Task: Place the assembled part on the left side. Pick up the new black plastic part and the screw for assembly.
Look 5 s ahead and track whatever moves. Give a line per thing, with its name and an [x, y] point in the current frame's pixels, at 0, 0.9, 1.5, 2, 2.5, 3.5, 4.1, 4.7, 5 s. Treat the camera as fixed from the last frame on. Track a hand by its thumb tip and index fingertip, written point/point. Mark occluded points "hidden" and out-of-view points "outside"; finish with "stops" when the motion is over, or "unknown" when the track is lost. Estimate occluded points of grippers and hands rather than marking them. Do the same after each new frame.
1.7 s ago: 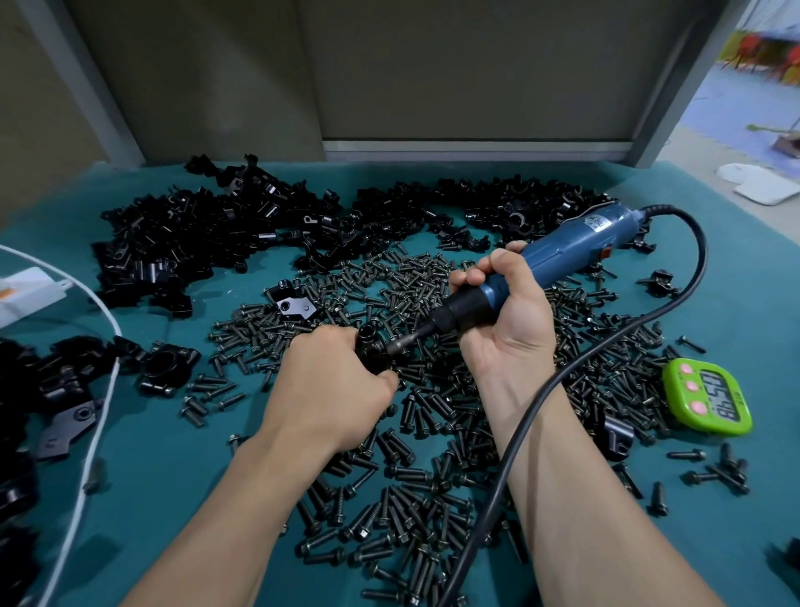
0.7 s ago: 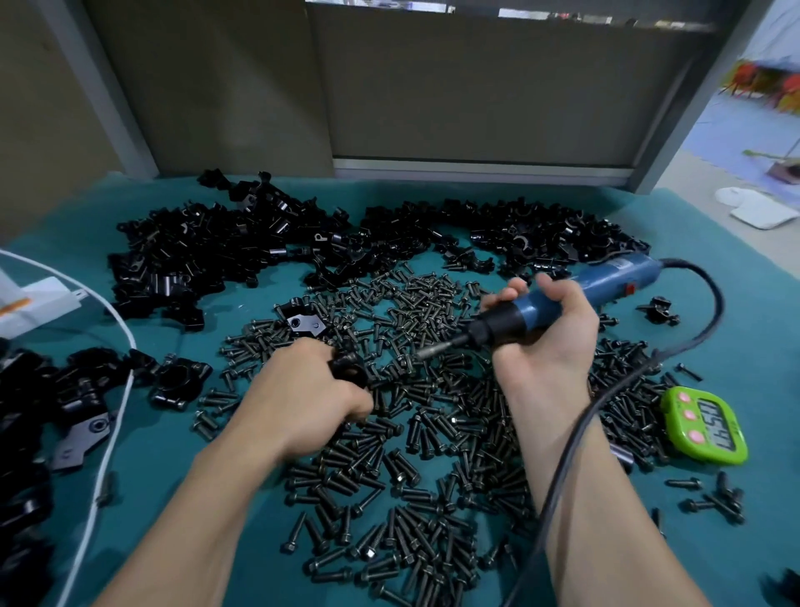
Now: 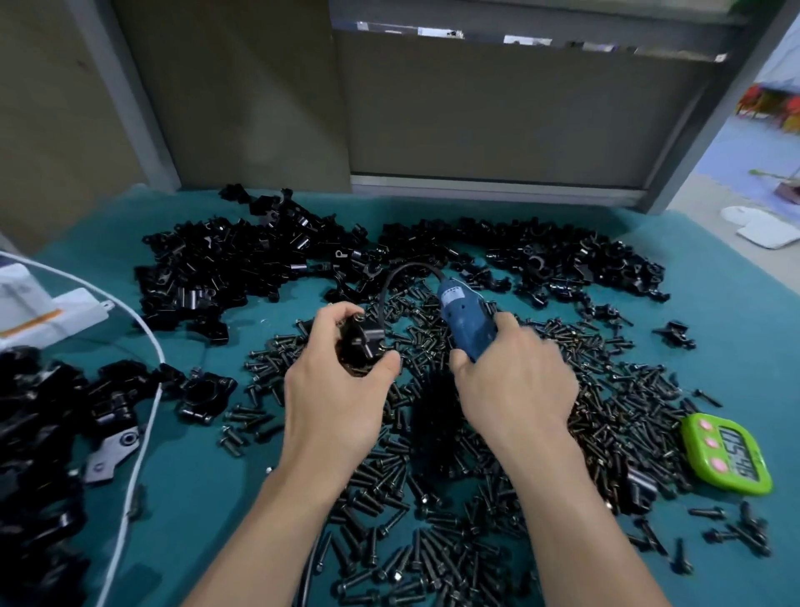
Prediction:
blue electric screwdriver: [472, 328] [484, 378] stops
assembled black clamp: [360, 342] [224, 361] outside hidden hidden hidden hidden hidden hidden
black hinged clamp with flat tab: hidden hidden hidden hidden hidden [383, 340] [369, 356] [367, 356] [363, 340]
left hand: [401, 350]/[372, 317] [155, 337]/[163, 300] outside [221, 389]/[153, 303] [271, 335]/[223, 294] [374, 334]/[380, 312] [355, 328]/[372, 332] [361, 327]/[375, 329] [352, 312]/[355, 301]
right hand: [453, 340]/[488, 324] [217, 354]/[204, 353] outside [198, 348]/[147, 338] [260, 305]/[226, 250] [389, 374]/[382, 329] [379, 380]/[379, 349] [367, 385]/[395, 386] [362, 380]/[381, 357]

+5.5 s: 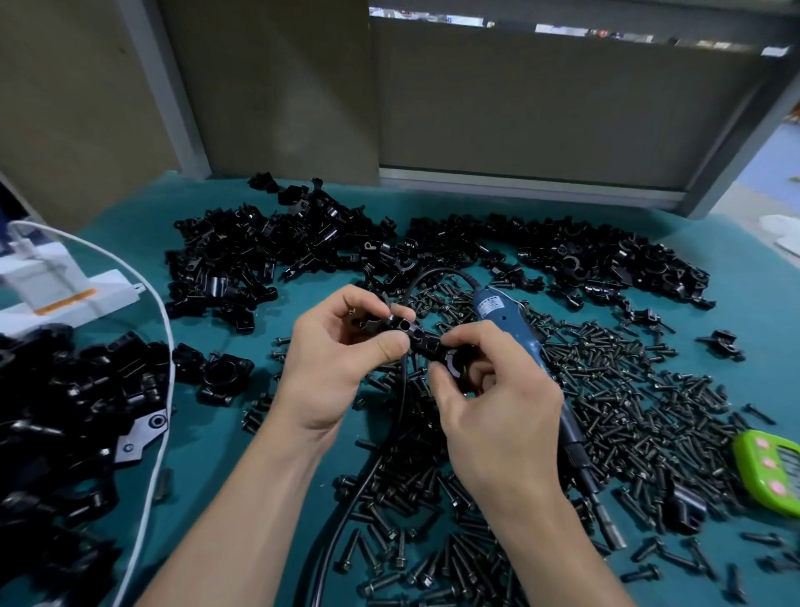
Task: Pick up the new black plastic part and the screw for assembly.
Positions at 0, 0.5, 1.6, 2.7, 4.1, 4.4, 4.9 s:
black hinged clamp with flat tab: [422, 342] [421, 341] [403, 371] [399, 405] [389, 381] [388, 384] [376, 397]
left hand: [412, 341]/[391, 322] [405, 322]/[385, 317] [388, 320]/[372, 330] [411, 374]/[420, 395] [382, 315]/[400, 304] [395, 324]/[385, 343] [386, 378]/[380, 353]
right hand: [427, 366]/[438, 350] [422, 362]/[441, 357] [389, 381]/[410, 418] [389, 456]/[452, 463] [388, 394]/[384, 389] [380, 436]/[385, 433] [360, 449]/[356, 437]

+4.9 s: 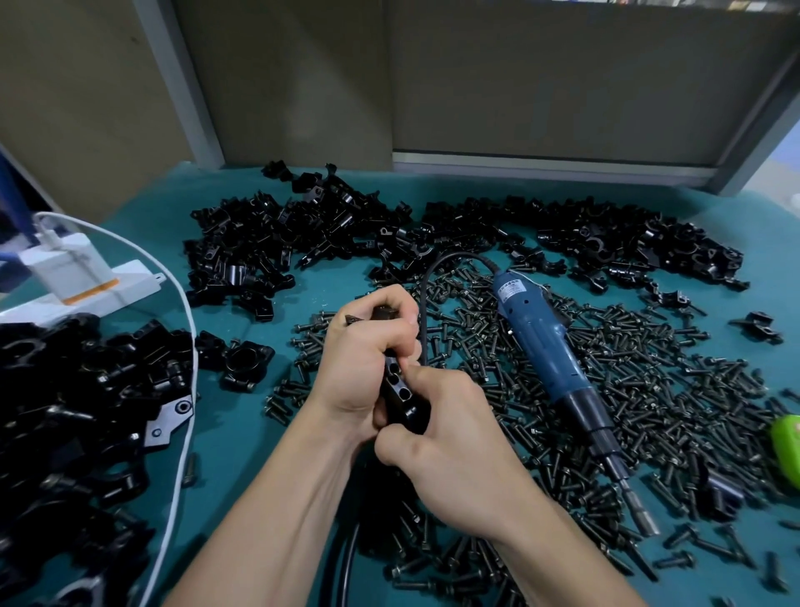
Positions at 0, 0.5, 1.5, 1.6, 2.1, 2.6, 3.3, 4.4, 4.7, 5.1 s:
black hinged clamp with flat tab: [399, 382] [426, 372] [450, 364] [452, 368] [446, 386] [411, 335] [373, 240] hidden hidden hidden
black plastic bracket with flat tab: hidden hidden hidden hidden hidden hidden hidden [412, 326] [429, 332] [434, 324]
left hand: [409, 363]/[402, 338] [437, 370]/[439, 367] [430, 338]/[418, 385] [424, 331]/[393, 389] [425, 326]/[414, 386] [328, 275]/[335, 251] [342, 320]/[336, 295] [418, 285]/[416, 351] [422, 286]/[409, 376] [423, 297]/[429, 365]
right hand: [384, 434]/[380, 422] [434, 465]/[445, 453] [482, 382]/[450, 354] [470, 381]/[444, 359] [438, 398]/[441, 390] [403, 343]/[413, 331] [392, 245]/[374, 240] [420, 349]/[417, 322] [438, 329]/[430, 338] [435, 339]/[428, 321]

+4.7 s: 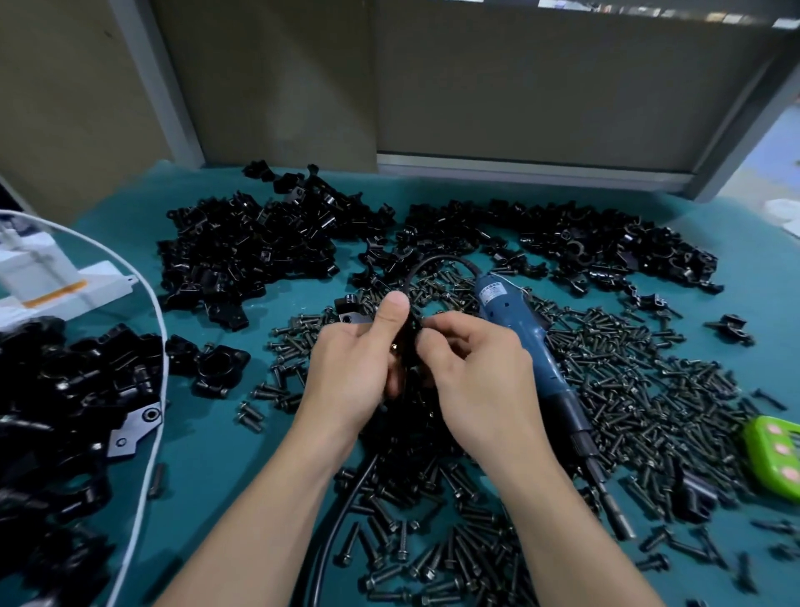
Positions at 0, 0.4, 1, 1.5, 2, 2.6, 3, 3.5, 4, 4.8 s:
black plastic bracket with flat tab: [408, 335] [413, 328] [414, 321] [418, 325] [422, 326] [292, 317] [361, 326] [316, 318] [331, 317] [326, 314]
black plastic bracket with flat tab: [351, 310] [351, 310] [351, 310] [351, 310] [351, 310] [348, 304] [420, 330] [372, 260] hidden hidden
left hand: [400, 289]/[388, 381] [400, 300]/[408, 369] [425, 324]/[442, 290] [395, 313]/[423, 297] [436, 324]/[457, 314] [308, 323]/[320, 319] [381, 348]/[391, 336] [340, 338]/[332, 334] [351, 343]/[342, 340] [349, 344]/[335, 341]
right hand: [417, 333]/[408, 341] [414, 342]/[407, 324] [418, 335]/[401, 329] [422, 343]/[421, 320] [440, 328]/[424, 356] [352, 314]/[338, 307] [428, 332]/[421, 312] [386, 274]/[366, 252] [381, 272]/[388, 258] [387, 257]/[382, 245]

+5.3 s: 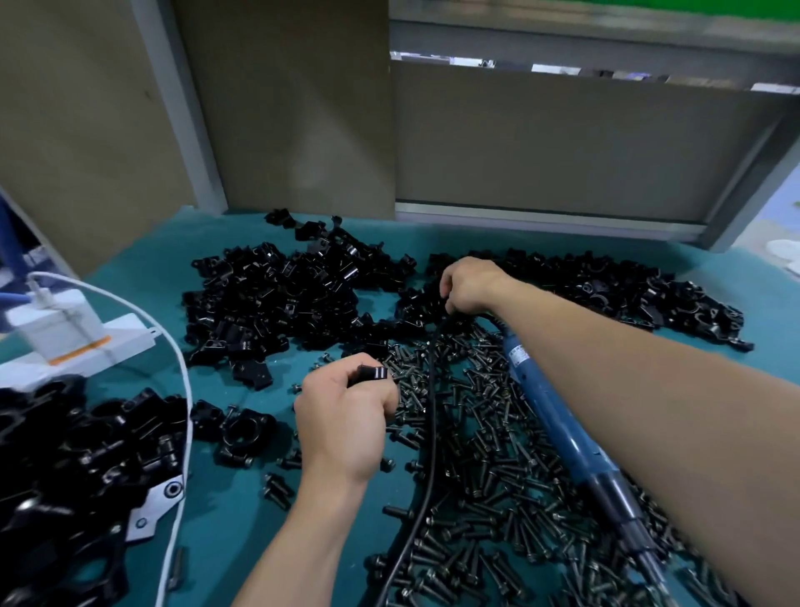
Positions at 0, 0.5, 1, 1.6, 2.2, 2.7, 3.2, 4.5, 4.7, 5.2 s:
black plastic bracket with flat tab: [369, 377] [375, 380] [417, 399] [415, 420] [426, 417] [427, 454] [430, 479] [462, 409] [461, 407] [444, 402]
black plastic clamp cap: [448, 300] [445, 285] [471, 390] [493, 391] [453, 414] [448, 446] [439, 465] [475, 402] [474, 403] [455, 400]
left hand: [388, 416]/[376, 410] [395, 417]/[390, 413] [440, 408]/[461, 378] [443, 437]/[461, 429] [493, 459]/[459, 402] [464, 524]/[478, 407] [454, 546]/[486, 404] [472, 419]/[474, 379] [466, 418]/[462, 384] [451, 405]/[457, 384]
right hand: [453, 302]/[449, 300] [447, 291]/[443, 277] [481, 397]/[475, 387] [470, 398]/[460, 385] [466, 436]/[431, 391] [456, 474]/[438, 437] [452, 487]/[430, 448] [449, 424]/[476, 387] [454, 428]/[488, 369] [466, 415]/[485, 393]

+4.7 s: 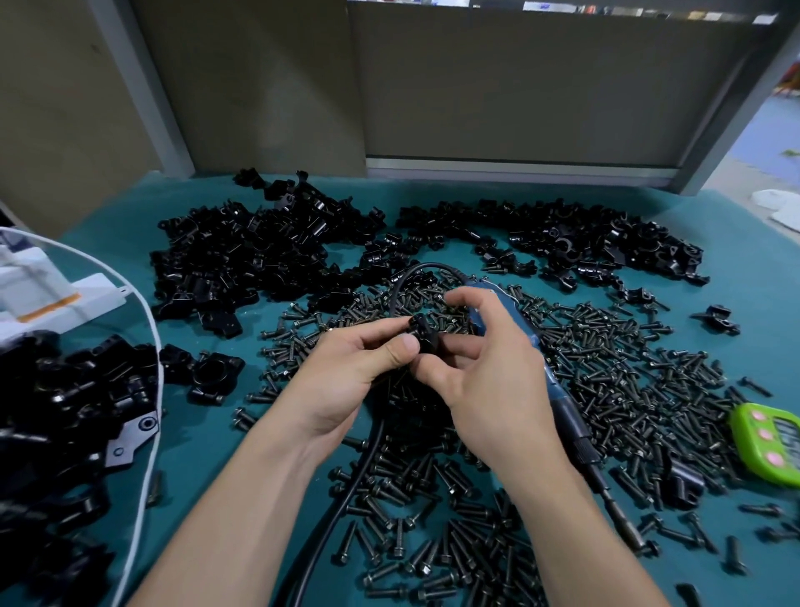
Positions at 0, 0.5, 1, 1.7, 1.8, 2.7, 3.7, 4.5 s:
black plastic bracket with flat tab: [415, 338] [398, 333] [392, 328] [390, 329] [389, 328] [400, 337] [421, 352] [423, 353]
black plastic clamp cap: [426, 333] [408, 331] [403, 331] [401, 332] [398, 331] [410, 340] [431, 345] [435, 346]
dark metal screw: hidden hidden hidden hidden hidden [447, 397] [435, 345] [445, 351]
left hand: [416, 345]/[418, 319] [403, 334]/[410, 317] [395, 320]/[388, 306] [391, 322]/[379, 306] [392, 321]/[380, 307] [409, 335]/[394, 312] [438, 359]/[429, 321] [440, 364]/[430, 322]
right hand: [408, 357]/[436, 300] [418, 344]/[435, 323] [394, 542]/[433, 419] [423, 354]/[416, 362] [465, 390]/[438, 388] [452, 382]/[442, 393] [450, 325]/[439, 339] [454, 319]/[455, 369]

